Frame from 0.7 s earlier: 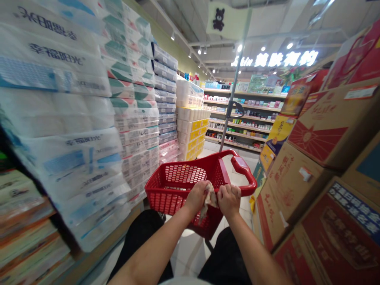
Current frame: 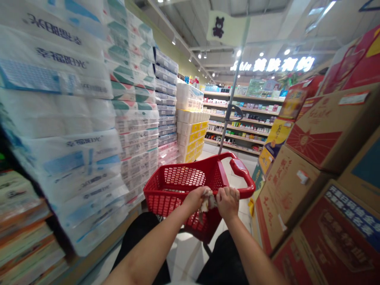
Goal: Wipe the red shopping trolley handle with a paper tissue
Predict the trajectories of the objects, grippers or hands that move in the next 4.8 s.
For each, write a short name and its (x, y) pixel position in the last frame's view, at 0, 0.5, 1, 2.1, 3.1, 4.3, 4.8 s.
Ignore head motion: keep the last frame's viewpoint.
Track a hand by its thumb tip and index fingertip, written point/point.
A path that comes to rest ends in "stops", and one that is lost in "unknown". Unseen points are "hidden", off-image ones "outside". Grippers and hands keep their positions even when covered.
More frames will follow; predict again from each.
crumpled paper tissue: (208, 200) (206, 196) (205, 197) (209, 194) (199, 203) (205, 196) (205, 196)
left hand: (207, 196)/(211, 192) (204, 190)/(205, 187) (202, 191)/(206, 190) (207, 193)/(211, 188) (201, 209)/(201, 210) (205, 203)/(208, 203) (206, 203)/(209, 203)

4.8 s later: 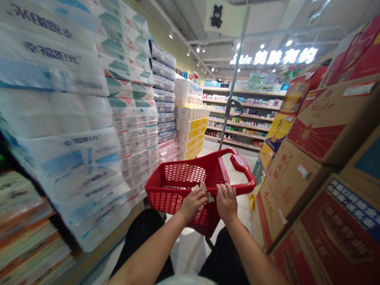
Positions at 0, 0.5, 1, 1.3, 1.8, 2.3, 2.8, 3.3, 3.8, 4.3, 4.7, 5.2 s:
crumpled paper tissue: (205, 192) (203, 196) (202, 195) (199, 200) (200, 200) (198, 203) (197, 200) (196, 199) (193, 200) (195, 200) stops
left hand: (206, 199)/(210, 199) (203, 201)/(205, 201) (200, 201)/(204, 200) (197, 204)/(200, 205) (197, 204)/(202, 204) (196, 205)/(199, 207) (192, 204)/(198, 204) (191, 205)/(196, 204) (189, 204)/(195, 205) (188, 204)/(195, 203) (188, 204)/(195, 204) (192, 205)/(198, 204)

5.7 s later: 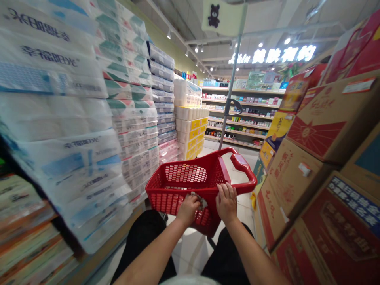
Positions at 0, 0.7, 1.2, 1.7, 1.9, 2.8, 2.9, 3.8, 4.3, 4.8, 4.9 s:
crumpled paper tissue: (201, 202) (203, 202) (206, 202) (203, 204) (204, 204) (185, 196) (185, 197) (187, 197) (189, 197) (194, 195) (197, 195)
left hand: (197, 206)/(201, 206) (200, 206)/(204, 207) (201, 208)/(206, 209) (198, 209)/(203, 210) (198, 211)/(204, 211) (182, 190)/(185, 188) (183, 192)/(186, 190) (186, 191)/(191, 188) (186, 192)/(193, 186) (191, 194)/(196, 189) (195, 195)/(200, 189)

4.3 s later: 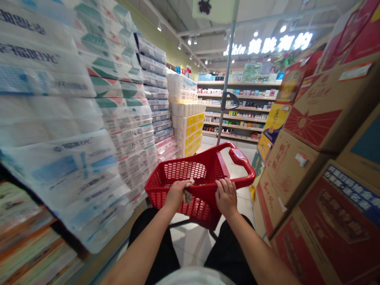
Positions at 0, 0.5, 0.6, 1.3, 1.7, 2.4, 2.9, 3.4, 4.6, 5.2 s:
crumpled paper tissue: (188, 192) (193, 191) (196, 191) (195, 194) (195, 194) (196, 193) (189, 195) (193, 196) (196, 196) (194, 204)
left hand: (185, 188)/(191, 182) (190, 190)/(195, 184) (194, 190)/(199, 184) (193, 193)/(197, 186) (190, 193)/(196, 186) (190, 194)/(195, 190) (189, 191)/(191, 188) (191, 194)/(196, 186) (178, 191)/(179, 193) (178, 190)/(179, 192)
right hand: (219, 189)/(216, 181) (225, 187)/(221, 180) (227, 184)/(224, 179) (229, 178)/(230, 181) (229, 179)/(229, 182) (229, 180)/(228, 182) (228, 180)/(228, 182) (229, 180)/(228, 182) (194, 201)/(192, 198) (196, 205)/(194, 202)

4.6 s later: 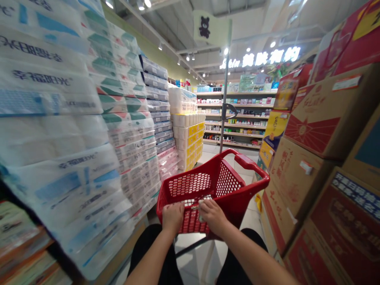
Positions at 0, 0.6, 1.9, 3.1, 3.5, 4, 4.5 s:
crumpled paper tissue: (202, 211) (200, 220) (204, 223) (209, 219) (212, 218) (215, 220) (216, 215)
left hand: (183, 205)/(183, 207) (182, 205)/(184, 207) (182, 206)/(184, 208) (182, 205)/(184, 208) (198, 204)/(200, 205) stops
right hand: (200, 216)/(197, 213) (201, 221)/(200, 217) (206, 225)/(204, 220) (213, 219)/(210, 216) (216, 218)/(212, 215) (222, 217)/(216, 214) (223, 216)/(218, 211)

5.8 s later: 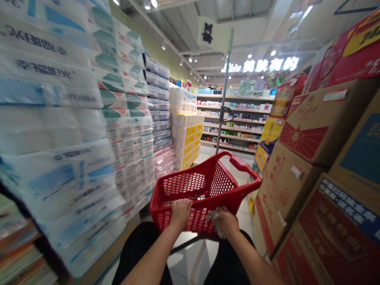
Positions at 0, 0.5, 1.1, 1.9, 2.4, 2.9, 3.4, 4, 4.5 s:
crumpled paper tissue: (215, 219) (218, 214) (220, 213) (219, 219) (215, 215) (211, 216) (211, 216) (209, 221) (203, 224)
left hand: (191, 203)/(192, 204) (191, 203)/(192, 205) (191, 203)/(192, 205) (191, 203)/(192, 205) (191, 203)/(192, 205) (191, 203)/(192, 205) (191, 203)/(192, 205) (191, 204)/(192, 205) (195, 209)/(195, 202)
right hand: (220, 217)/(217, 208) (222, 214)/(219, 206) (225, 213)/(222, 204) (223, 219)/(220, 208) (220, 214)/(216, 207) (218, 216)/(212, 208) (217, 217)/(211, 209) (214, 219)/(208, 213) (209, 227)/(202, 219)

